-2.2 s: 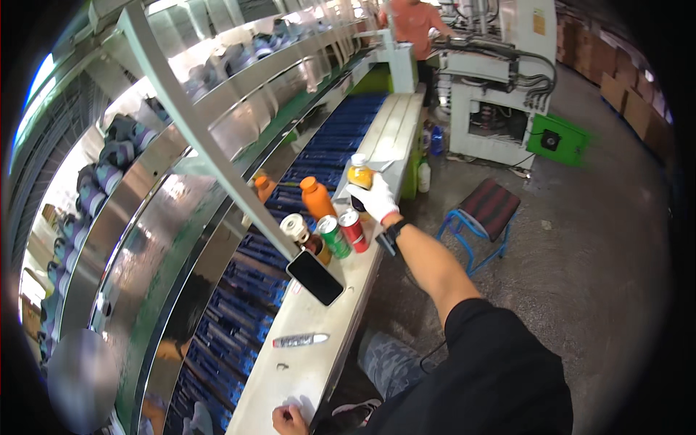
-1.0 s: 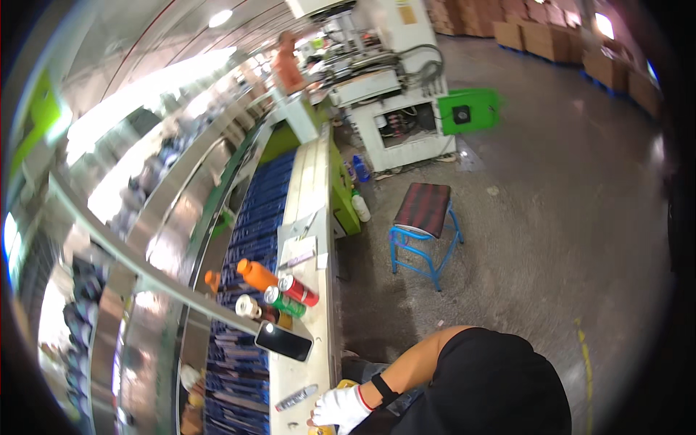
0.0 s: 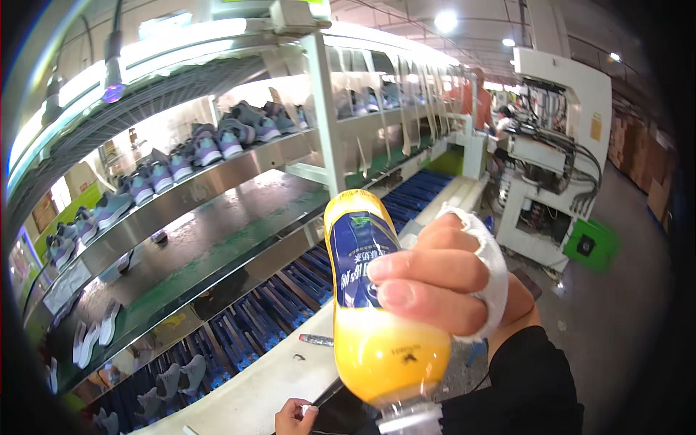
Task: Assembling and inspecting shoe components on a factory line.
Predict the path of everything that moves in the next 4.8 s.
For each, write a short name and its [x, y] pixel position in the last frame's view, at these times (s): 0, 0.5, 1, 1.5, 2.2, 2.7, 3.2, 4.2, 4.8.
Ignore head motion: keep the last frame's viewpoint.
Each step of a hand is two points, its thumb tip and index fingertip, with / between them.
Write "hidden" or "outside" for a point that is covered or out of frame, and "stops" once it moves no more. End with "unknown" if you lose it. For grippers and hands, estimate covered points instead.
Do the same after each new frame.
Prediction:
yellow milk tea bottle with blue label: [375, 299] [290, 290] [250, 273] [294, 413] [310, 403] [315, 397] [336, 294] [322, 299] [322, 299]
white bottle cap: [309, 411] [306, 407] [289, 420] outside hidden hidden [336, 271] [317, 276] [317, 276]
light blue sneaker upper: [193, 375] [193, 375] [193, 375] [193, 375] [193, 375] [193, 375] [206, 356] [247, 398] [292, 377]
white and purple shoe sole: [110, 323] [110, 323] [110, 323] [110, 323] hidden hidden hidden [114, 314] [178, 327]
left hand: [311, 408]/[310, 406] [311, 408]/[307, 405] [300, 409]/[294, 405] outside/[250, 428] [284, 397]/[287, 394] [267, 363]/[289, 376] [208, 348]/[191, 334] [283, 378]/[271, 359] [302, 392]/[294, 375]
right hand: [378, 310]/[377, 302] [283, 396]/outside unknown

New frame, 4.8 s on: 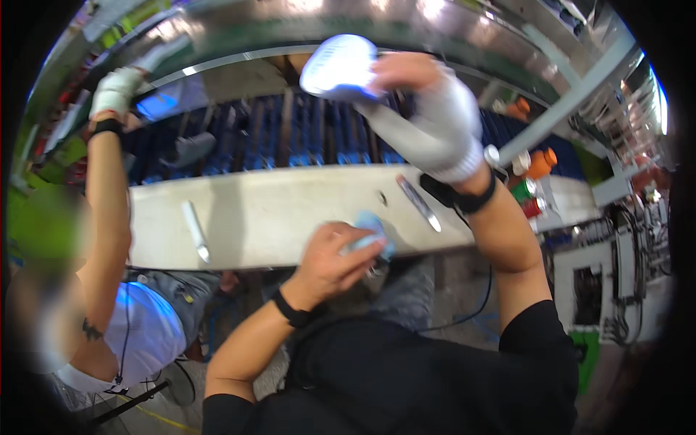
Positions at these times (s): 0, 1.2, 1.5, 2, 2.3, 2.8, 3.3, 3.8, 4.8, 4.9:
light blue sneaker upper: [372, 236] [375, 240] [375, 239] [363, 240] [342, 244] [316, 253] [393, 243] [396, 248] [347, 214] [347, 212]
white and purple shoe sole: [340, 67] [395, 254] [397, 251] [387, 250] [366, 259] [347, 264] [411, 256] [413, 263] [386, 208] [385, 206]
left hand: [368, 261]/[382, 240] [381, 271]/[358, 259] [381, 270]/[359, 259] [366, 271]/[349, 237] [357, 278]/[342, 234] [323, 280]/[296, 230] [369, 279]/[379, 246] [383, 281]/[382, 266] [360, 241]/[344, 195] [358, 238]/[340, 194]
right hand: [365, 106]/[371, 87] [376, 276]/[402, 259] [378, 274]/[401, 258] [364, 266]/[388, 256] [348, 277]/[366, 260] [336, 277]/[352, 262] [383, 292]/[405, 227] [398, 292]/[414, 252] [391, 200]/[385, 179] [399, 195]/[385, 177]

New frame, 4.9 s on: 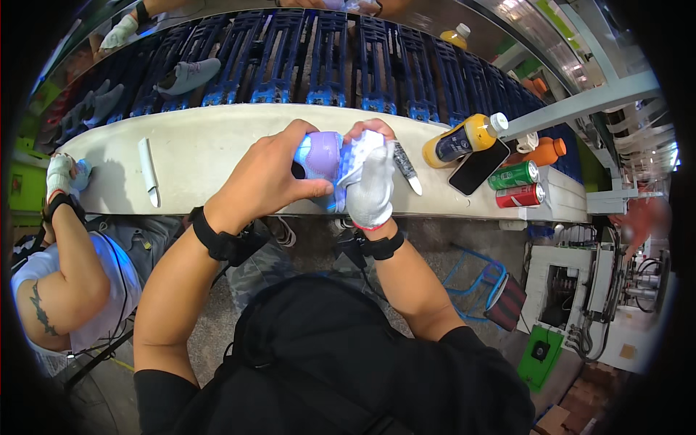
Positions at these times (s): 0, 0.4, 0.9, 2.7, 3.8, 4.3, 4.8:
light blue sneaker upper: [319, 159] [363, 172] [368, 206] [287, 248] hidden hidden hidden
white and purple shoe sole: [360, 158] [386, 167] [391, 201] [292, 283] hidden hidden hidden
light blue sneaker upper: [189, 76] [189, 76] [189, 76] [189, 76] [215, 70] [233, 85] [202, 159]
left hand: [328, 188]/[315, 138] [360, 200]/[354, 155] [360, 218]/[368, 178] [265, 307]/[234, 239] [217, 93]/[205, 58] [234, 99]/[220, 82] [268, 142]/[281, 114]
right hand: [380, 147]/[368, 125] [405, 155]/[380, 132] [378, 197]/[392, 177] [365, 264]/[327, 203] unknown

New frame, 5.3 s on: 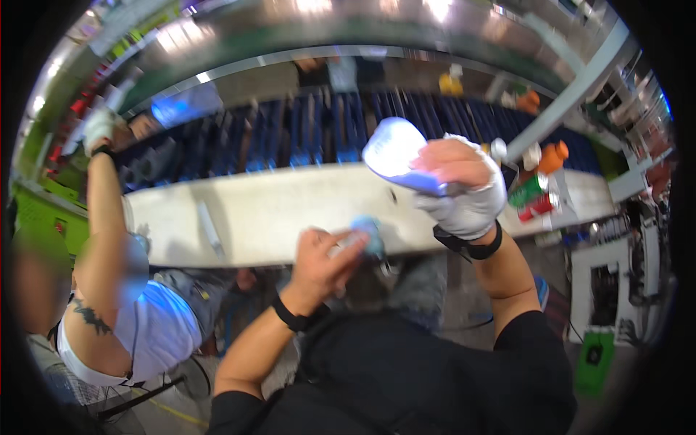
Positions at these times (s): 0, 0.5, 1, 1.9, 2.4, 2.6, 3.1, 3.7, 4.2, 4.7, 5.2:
light blue sneaker upper: [368, 237] [382, 219] [376, 212] [362, 232] [402, 220] [391, 222] [387, 230] [344, 216] [381, 210] [344, 239] [326, 264]
white and purple shoe sole: [400, 156] [384, 248] [381, 243] [357, 259] [403, 248] [403, 251] [394, 250] [379, 203] [393, 203] [361, 257] [332, 286]
left hand: [351, 259]/[365, 237] [372, 267]/[356, 259] [375, 270]/[351, 263] [340, 281]/[327, 235] [373, 271]/[375, 249] [380, 277]/[376, 265] [340, 268]/[350, 239] [354, 242]/[338, 199] [394, 234]/[380, 196] [363, 291]/[361, 221] [321, 300]/[309, 263]
right hand: [402, 198]/[429, 176] [380, 273]/[392, 255] [379, 269]/[403, 254] [352, 276]/[367, 261] [383, 292]/[395, 235] [389, 285]/[398, 239] [447, 242]/[424, 228] [384, 197]/[380, 179] [418, 186]/[387, 170] [384, 267]/[387, 235] [350, 293]/[359, 260]

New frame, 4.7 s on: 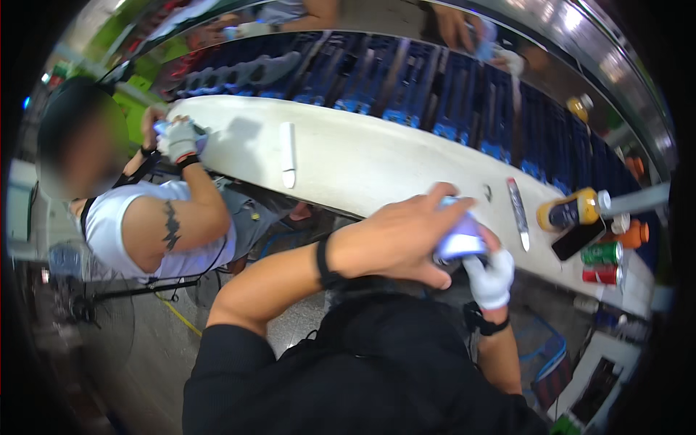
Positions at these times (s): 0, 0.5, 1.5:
light blue sneaker upper: [457, 223] [408, 234] hidden
white and purple shoe sole: [462, 246] [406, 257] hidden
left hand: [440, 274]/[468, 207] [391, 263]/[399, 224] unknown
right hand: [461, 255]/[476, 226] [419, 266]/[442, 239] [550, 188]/[558, 187]

